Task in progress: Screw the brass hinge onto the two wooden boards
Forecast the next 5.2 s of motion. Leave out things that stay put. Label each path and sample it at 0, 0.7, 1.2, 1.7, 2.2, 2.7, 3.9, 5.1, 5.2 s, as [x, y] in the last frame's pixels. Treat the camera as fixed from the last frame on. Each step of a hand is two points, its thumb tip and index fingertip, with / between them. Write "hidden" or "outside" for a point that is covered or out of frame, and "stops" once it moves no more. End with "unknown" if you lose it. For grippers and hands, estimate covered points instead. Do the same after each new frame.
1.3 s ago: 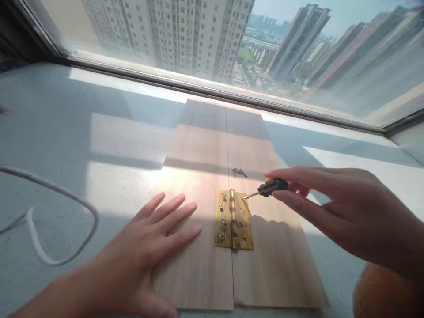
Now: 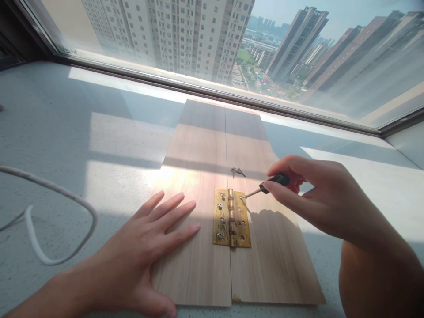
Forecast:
screwdriver with dark green handle: [268, 185] [268, 189] [269, 187] [267, 194] [267, 185] [270, 196] [268, 197] [268, 192] [266, 194]
right hand: [268, 183]/[270, 182] [269, 193]/[278, 195] [267, 181]/[263, 176] [270, 202]/[261, 195] [260, 181]/[282, 191] [254, 202]/[265, 203] [263, 208]/[260, 206] [266, 198]/[269, 199] [269, 200]/[274, 203]

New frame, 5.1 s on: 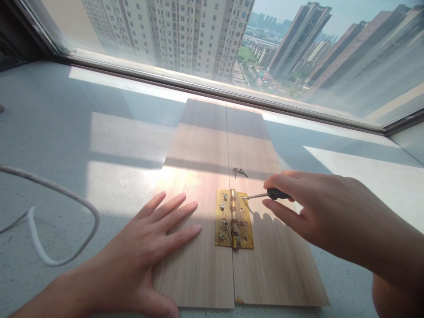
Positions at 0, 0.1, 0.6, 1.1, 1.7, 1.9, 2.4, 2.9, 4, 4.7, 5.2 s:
screwdriver with dark green handle: [271, 193] [268, 195] [257, 195] [251, 199] [245, 197] [259, 195] [253, 198] [258, 196] [253, 196] [259, 198] [247, 197]
left hand: [168, 311]/[201, 229] [168, 309]/[202, 229] [170, 309]/[200, 231] [169, 309]/[200, 232] [171, 307]/[200, 231] [171, 312]/[199, 232] [174, 311]/[198, 234] [175, 304]/[198, 234] [182, 298]/[197, 234] [181, 294]/[196, 235] [179, 297]/[198, 235]
right hand: [269, 199]/[272, 200] [272, 202]/[278, 204] [270, 196]/[284, 209] [280, 201]/[278, 216] [269, 202]/[268, 213] [264, 197]/[268, 204] [271, 206]/[272, 218] [266, 196]/[261, 198] [266, 196]/[264, 202] [270, 201]/[267, 204] [266, 198]/[268, 209]

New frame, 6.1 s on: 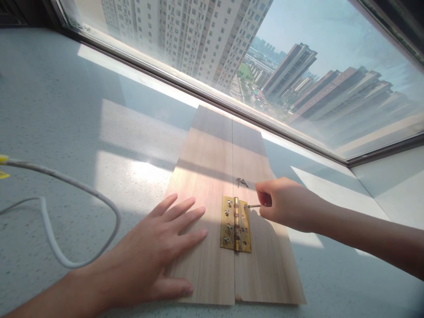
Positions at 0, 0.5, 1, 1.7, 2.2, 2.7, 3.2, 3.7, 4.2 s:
screwdriver with dark green handle: [261, 205] [262, 204] hidden hidden hidden [255, 206] [251, 207] [259, 208] [257, 206]
left hand: [189, 288]/[208, 236] [191, 287]/[207, 237] [190, 286]/[208, 236] [190, 282]/[207, 236] [192, 274]/[209, 237] [192, 271]/[209, 236] [193, 270]/[208, 237] [192, 269]/[208, 237] [190, 269]/[208, 236]
right hand: [269, 207]/[269, 209] [266, 205]/[270, 212] [268, 211]/[269, 220] [270, 212]/[269, 221] [272, 210]/[273, 220] [266, 207]/[267, 212] [272, 211]/[274, 222] [270, 213]/[267, 217] [264, 207]/[262, 214]

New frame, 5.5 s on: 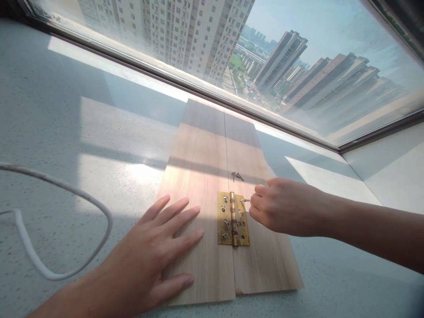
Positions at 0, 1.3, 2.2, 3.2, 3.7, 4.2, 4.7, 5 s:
screwdriver with dark green handle: [249, 201] [251, 200] [263, 199] [273, 195] hidden hidden hidden [280, 198]
left hand: [187, 268]/[205, 236] [188, 268]/[205, 236] [276, 199]/[277, 197] [284, 203]/[284, 204] [296, 191]/[290, 202] [285, 200]/[292, 206] [311, 183]/[282, 212] [321, 195]/[269, 207]
right hand: [267, 205]/[271, 216] [259, 202]/[257, 202] [258, 154]/[248, 157] [296, 196]/[291, 198] [293, 196]/[287, 199] [293, 195]/[287, 199] [301, 198]/[294, 201] [328, 203]/[312, 203]

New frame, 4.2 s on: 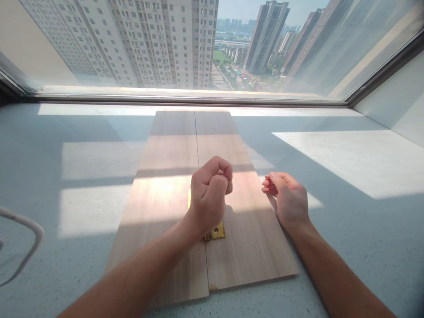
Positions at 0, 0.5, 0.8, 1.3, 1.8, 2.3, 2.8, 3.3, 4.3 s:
screwdriver with dark green handle: hidden hidden [210, 180] [215, 182] [219, 184] [222, 185] hidden hidden hidden
left hand: [226, 180]/[229, 184] [232, 155]/[222, 193] [245, 165]/[209, 192] [223, 149]/[220, 187] [235, 161]/[220, 185] [245, 167]/[220, 195] [230, 165]/[241, 168] [246, 168]/[216, 184] [253, 166]/[213, 189]
right hand: [268, 172]/[266, 178] [276, 172]/[272, 178] [301, 169]/[283, 174] [318, 171]/[275, 159] [306, 172]/[269, 164] [299, 173]/[267, 167] [285, 174]/[263, 170] [282, 173]/[262, 172] [280, 172]/[260, 177]

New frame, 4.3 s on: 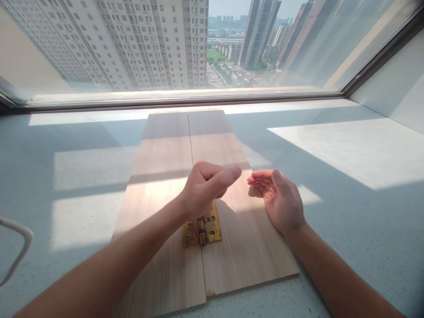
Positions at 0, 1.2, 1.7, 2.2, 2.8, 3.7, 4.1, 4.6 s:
screwdriver with dark green handle: hidden hidden [204, 192] [216, 188] [212, 195] hidden hidden [209, 191]
left hand: [242, 167]/[204, 192] [235, 160]/[217, 190] [226, 179]/[206, 206] [220, 168]/[226, 172] [236, 182]/[210, 204] [221, 166]/[216, 188] [222, 169]/[228, 165] [226, 180]/[215, 203]
right hand: [275, 169]/[254, 175] [267, 170]/[251, 177] stops

